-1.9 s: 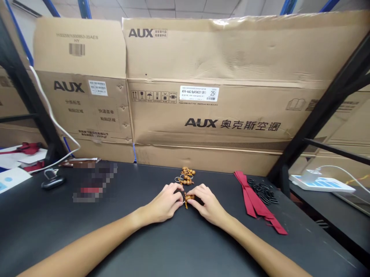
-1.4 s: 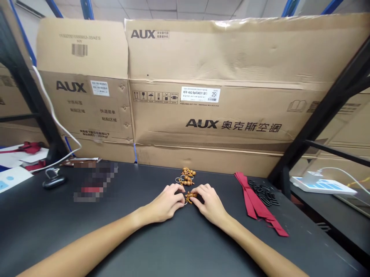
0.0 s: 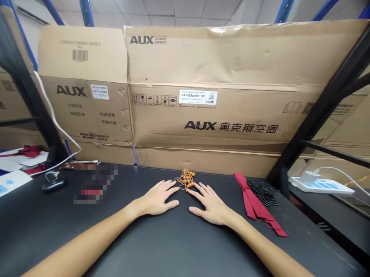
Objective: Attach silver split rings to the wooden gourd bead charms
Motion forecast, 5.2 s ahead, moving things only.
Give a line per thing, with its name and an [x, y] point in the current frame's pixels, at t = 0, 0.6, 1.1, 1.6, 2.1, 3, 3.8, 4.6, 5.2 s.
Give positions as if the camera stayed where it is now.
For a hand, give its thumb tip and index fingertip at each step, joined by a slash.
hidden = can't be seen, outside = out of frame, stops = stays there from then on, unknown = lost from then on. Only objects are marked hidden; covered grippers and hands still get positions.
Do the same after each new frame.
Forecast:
wooden gourd bead charm: [189, 185] [189, 185] [189, 185] [189, 185] [189, 185] [189, 185] [189, 185] [197, 205] [195, 207]
silver split ring: [182, 187] [182, 187] [182, 187] [182, 187] [182, 187] [182, 187] [182, 187] [187, 205] [186, 207]
right hand: [191, 209]/[187, 190] [194, 216]/[190, 194] unknown

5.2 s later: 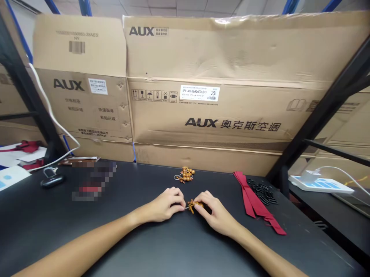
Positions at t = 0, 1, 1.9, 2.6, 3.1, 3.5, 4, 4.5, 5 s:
wooden gourd bead charm: [195, 205] [194, 208] [195, 206] [195, 203] [193, 207] [194, 203] [193, 207] [193, 208] [204, 189]
silver split ring: [185, 205] [187, 208] [188, 206] [187, 205] [187, 205] [187, 205] [187, 206] [187, 208] [171, 184]
left hand: [185, 207]/[184, 212] [188, 217]/[187, 215] [186, 209]/[187, 212] [185, 208]/[188, 212] [187, 211]/[190, 213] [186, 208]/[187, 212] [187, 211]/[187, 212] [186, 211]/[187, 215] [172, 188]/[172, 188]
right hand: [196, 204]/[194, 210] [194, 210]/[190, 209] [195, 206]/[192, 205] [196, 204]/[193, 204] [193, 208]/[188, 207] [196, 204]/[192, 203] [194, 207]/[190, 208] [194, 208]/[193, 209] [204, 192]/[202, 185]

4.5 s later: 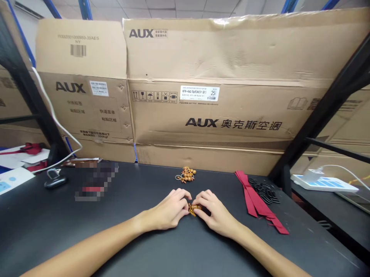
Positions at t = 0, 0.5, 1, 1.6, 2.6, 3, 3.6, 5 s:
wooden gourd bead charm: [195, 208] [206, 188] [208, 187] [204, 185] stops
silver split ring: [188, 208] [173, 184] [171, 182] [169, 179] stops
wooden gourd bead charm: [187, 178] [187, 178] [188, 180] [194, 205] [197, 202] [197, 204] [196, 204] [197, 200]
silver split ring: [178, 177] [178, 177] [181, 180] [189, 200] [189, 203] stops
left hand: [187, 211]/[188, 214] [173, 188]/[173, 188] [181, 191]/[183, 187] [188, 203]/[188, 205] [188, 205]/[190, 209] stops
right hand: [196, 208]/[194, 209] [205, 191]/[203, 185] [208, 190]/[203, 185] [199, 205]/[195, 196] [199, 203]/[197, 203] [198, 205]/[195, 205] [198, 205]/[196, 205] [199, 200]/[198, 200]

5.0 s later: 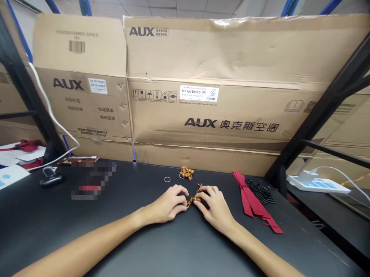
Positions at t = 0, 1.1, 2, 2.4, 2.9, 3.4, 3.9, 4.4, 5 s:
wooden gourd bead charm: [194, 199] [193, 204] [197, 194] [200, 191] [198, 191] hidden hidden hidden hidden
silver split ring: [187, 205] [187, 206] [190, 205] [173, 186] hidden hidden hidden hidden [168, 180]
wooden gourd bead charm: hidden hidden hidden [187, 175] [187, 176] [193, 206] [198, 203] [201, 205] [197, 205]
silver split ring: hidden hidden hidden [182, 175] [184, 188] [187, 205] stops
left hand: [186, 207]/[186, 210] [188, 213]/[187, 212] [187, 210]/[188, 212] [175, 188]/[175, 187] [186, 190]/[185, 183] [185, 212]/[188, 212] [183, 210]/[183, 208] [178, 199]/[176, 191] [184, 208]/[186, 212]
right hand: [196, 199]/[195, 200] [194, 206]/[192, 205] [201, 196]/[200, 198] [204, 192]/[200, 187] [202, 193]/[199, 189] [198, 206]/[189, 203] [200, 204]/[197, 207] [198, 203]/[196, 205] [197, 203]/[196, 207]

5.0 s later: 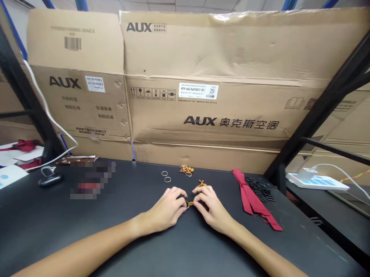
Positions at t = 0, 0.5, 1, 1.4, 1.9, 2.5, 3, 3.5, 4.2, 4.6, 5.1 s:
wooden gourd bead charm: [197, 204] [198, 209] [199, 208] [200, 208] [200, 207] [199, 207] [199, 202] [202, 198] [205, 189] [204, 182] [205, 181]
silver split ring: [186, 205] [189, 210] [188, 208] [188, 208] [187, 207] [188, 207] [187, 206] [178, 196] [175, 186] [170, 183] [169, 182]
left hand: [184, 207]/[186, 211] [186, 210]/[189, 214] [188, 214]/[187, 212] [186, 208]/[187, 212] [186, 208]/[186, 212] [186, 211]/[186, 212] [185, 209]/[186, 212] [179, 198]/[176, 199] [175, 188]/[178, 181] [172, 184]/[174, 180] [171, 184]/[174, 181]
right hand: [196, 201]/[196, 206] [194, 206]/[191, 206] [195, 207]/[194, 210] [194, 205]/[194, 208] [194, 204]/[193, 207] [194, 204]/[194, 207] [196, 200]/[196, 204] [197, 200]/[194, 186] [201, 189]/[198, 181] [200, 181]/[199, 175] [189, 183]/[189, 179]

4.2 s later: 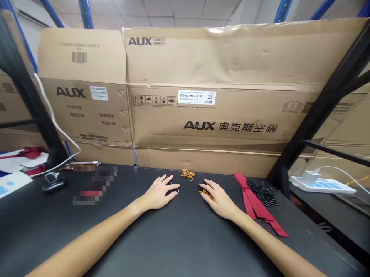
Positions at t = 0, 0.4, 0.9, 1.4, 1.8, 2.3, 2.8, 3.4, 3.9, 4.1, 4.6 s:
wooden gourd bead charm: [206, 193] [205, 186] [206, 185] stops
silver split ring: [176, 190] [171, 187] [170, 187] stops
wooden gourd bead charm: [187, 174] [187, 174] [189, 176] [191, 196] [191, 198] [193, 204] [192, 204] [193, 201] [193, 202] [192, 203] [194, 206]
silver split ring: [190, 178] [190, 178] [188, 180] [185, 207] [186, 207] [182, 204] stops
left hand: [176, 193]/[179, 185] [173, 188]/[175, 184] [172, 189]/[175, 185] [179, 200]/[185, 195] [183, 208]/[186, 209] [183, 206]/[182, 209] [182, 205]/[183, 209] stops
right hand: [203, 193]/[199, 185] [202, 186]/[200, 179] [190, 187]/[190, 183] [195, 204]/[190, 208] [193, 202]/[185, 198] [191, 203]/[190, 207] [191, 202]/[190, 207] [193, 200]/[193, 205] [192, 201]/[192, 206] [191, 202]/[190, 207] [189, 204]/[188, 208]

